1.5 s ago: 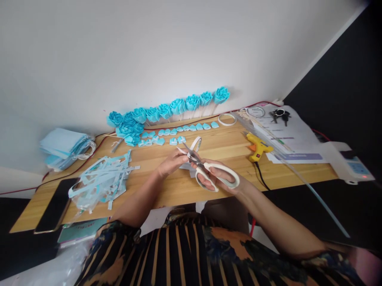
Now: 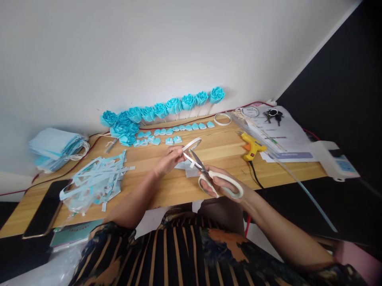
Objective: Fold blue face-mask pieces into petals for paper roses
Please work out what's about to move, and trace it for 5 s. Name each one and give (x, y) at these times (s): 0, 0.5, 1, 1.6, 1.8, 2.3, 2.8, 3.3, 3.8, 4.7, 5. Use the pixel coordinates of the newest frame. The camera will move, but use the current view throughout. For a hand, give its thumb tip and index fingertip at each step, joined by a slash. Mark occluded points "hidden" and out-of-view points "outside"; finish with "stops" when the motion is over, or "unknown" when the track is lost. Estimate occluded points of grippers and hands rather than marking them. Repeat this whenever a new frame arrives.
white-handled scissors: (209, 176) (204, 169) (205, 170) (204, 171) (203, 174) (211, 177) (207, 170) (205, 167) (204, 165) (206, 166) (192, 186)
right hand: (213, 178)/(201, 175) (209, 169)/(195, 169) (207, 167)/(194, 170) (201, 172)/(197, 171) (194, 181)/(193, 175) (216, 181)/(201, 177) (210, 171)/(197, 170) (207, 166)/(194, 166) (207, 161)/(193, 164) (206, 160)/(194, 164) (194, 193)/(186, 182)

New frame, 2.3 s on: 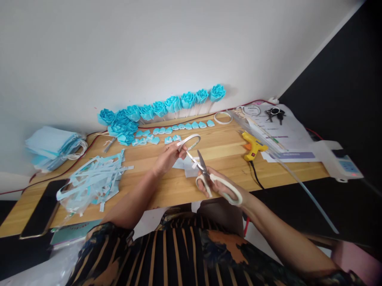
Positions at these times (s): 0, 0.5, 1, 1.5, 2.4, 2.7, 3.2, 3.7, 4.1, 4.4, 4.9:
white-handled scissors: (210, 178) (206, 171) (204, 167) (203, 166) (205, 166) (191, 187) (208, 175) (206, 170) (208, 169) (210, 170) (206, 177)
left hand: (180, 143)/(186, 150) (184, 148)/(185, 157) (185, 148)/(186, 158) (185, 149)/(186, 160) (185, 149)/(185, 160) (185, 145)/(187, 153) (180, 144)/(181, 157) (184, 151)/(185, 159) (184, 150)/(187, 159) (185, 151)/(184, 161) (185, 145)/(190, 152)
right hand: (215, 183)/(200, 178) (210, 172)/(196, 170) (207, 167)/(193, 167) (206, 161)/(192, 164) (206, 161)/(194, 164) (193, 194)/(185, 183) (213, 177)/(197, 179) (208, 169)/(193, 171) (210, 165)/(194, 170) (212, 164)/(195, 172) (202, 189)/(190, 177)

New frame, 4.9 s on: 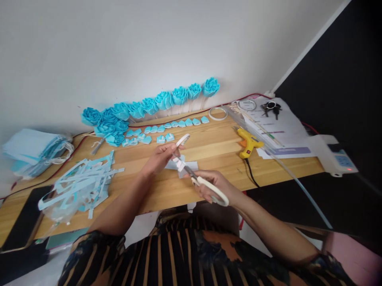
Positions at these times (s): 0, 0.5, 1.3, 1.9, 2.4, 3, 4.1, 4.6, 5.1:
white-handled scissors: (198, 180) (254, 166) (216, 168) (214, 163) (212, 159) stops
thin white tape roll: (182, 141) (188, 144) (198, 142) (198, 142) (198, 142) (198, 142) (198, 142) (198, 142) hidden
blue and white face-mask square: (190, 168) (190, 168) (190, 168) (188, 168) (171, 157) (149, 162) (158, 161) (169, 159) (163, 152)
left hand: (176, 145)/(182, 152) (193, 153)/(197, 150) (174, 169)/(177, 165) (173, 179)/(177, 175) (164, 170)/(172, 162) (149, 160)/(154, 155) (163, 158)/(163, 157) (172, 160)/(174, 155) (168, 156)/(171, 147)
right hand: (194, 193)/(183, 179) (266, 182)/(241, 164) (224, 159)/(220, 160) (188, 163)/(187, 160) (173, 157)/(179, 154) (156, 162)/(157, 151) (221, 154)/(218, 145) (183, 154)/(176, 150) (172, 154)/(171, 154)

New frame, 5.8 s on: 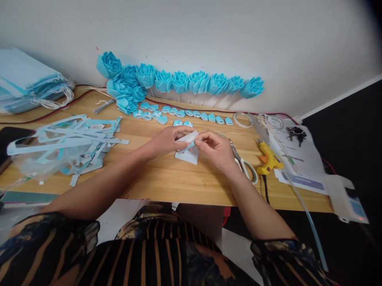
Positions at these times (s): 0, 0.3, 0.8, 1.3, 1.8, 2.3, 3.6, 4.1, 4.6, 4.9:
blue and white face-mask square: (188, 141) (188, 138) (191, 135) (195, 130) (194, 130) (193, 130) (194, 130) (195, 130) (194, 130) (191, 129)
left hand: (190, 146)/(197, 133) (192, 141)/(197, 131) (192, 142)/(196, 125) (194, 136)/(195, 116) (194, 134)/(190, 143) (193, 133)/(190, 143) (192, 132)/(188, 140) (191, 131)/(188, 139) (192, 133)/(189, 141) (189, 130)/(185, 136)
right hand: (195, 142)/(195, 142) (197, 139)/(198, 136) (197, 138)/(198, 127) (197, 139)/(200, 120) (196, 139)/(198, 124) (197, 138)/(198, 123) (200, 136)/(199, 123) (195, 141)/(196, 125) (195, 141)/(196, 124) (206, 137)/(205, 118)

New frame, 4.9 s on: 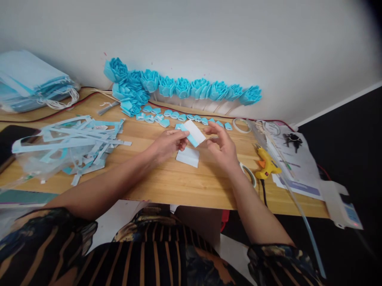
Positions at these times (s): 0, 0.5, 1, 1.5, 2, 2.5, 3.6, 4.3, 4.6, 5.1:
left hand: (190, 133)/(186, 140) (193, 137)/(188, 145) (193, 135)/(190, 143) (195, 140)/(193, 142) (195, 143)/(197, 140) (194, 140)/(194, 142) (196, 139)/(197, 137) (198, 140)/(198, 139) (199, 142)/(197, 140) (192, 140)/(192, 125)
right hand: (206, 141)/(206, 123) (197, 146)/(193, 148) (196, 146)/(196, 146) (205, 139)/(200, 131) (204, 138)/(200, 130) (205, 140)/(202, 128) (197, 144)/(196, 145) (198, 142)/(200, 144) (198, 141)/(200, 137) (198, 141)/(194, 131)

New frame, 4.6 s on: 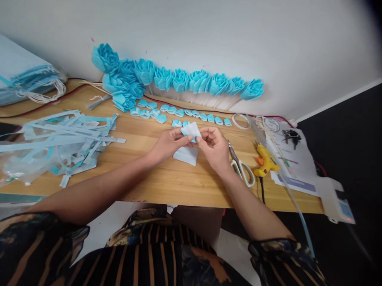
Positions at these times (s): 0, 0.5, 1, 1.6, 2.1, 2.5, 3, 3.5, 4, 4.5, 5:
blue and white face-mask square: (191, 132) (194, 134) (199, 134) (196, 136) (196, 144) (193, 145) (193, 145) (192, 144) (191, 146) (192, 144) (194, 141)
left hand: (197, 139)/(195, 137) (190, 137)/(190, 121) (194, 137)/(193, 135) (192, 138)/(188, 144) (193, 142)/(191, 149) (191, 139)/(189, 146) (195, 138)/(189, 146) (193, 136)/(189, 142) (193, 138)/(188, 146) (193, 137)/(190, 141) (192, 135)/(190, 139)
right hand: (196, 138)/(199, 134) (196, 138)/(192, 128) (196, 138)/(195, 135) (194, 140)/(194, 137) (194, 140)/(197, 139) (199, 142)/(196, 140) (199, 143)/(194, 142) (204, 134)/(196, 132) (194, 140)/(196, 143) (201, 134)/(198, 143) (190, 143)/(192, 145)

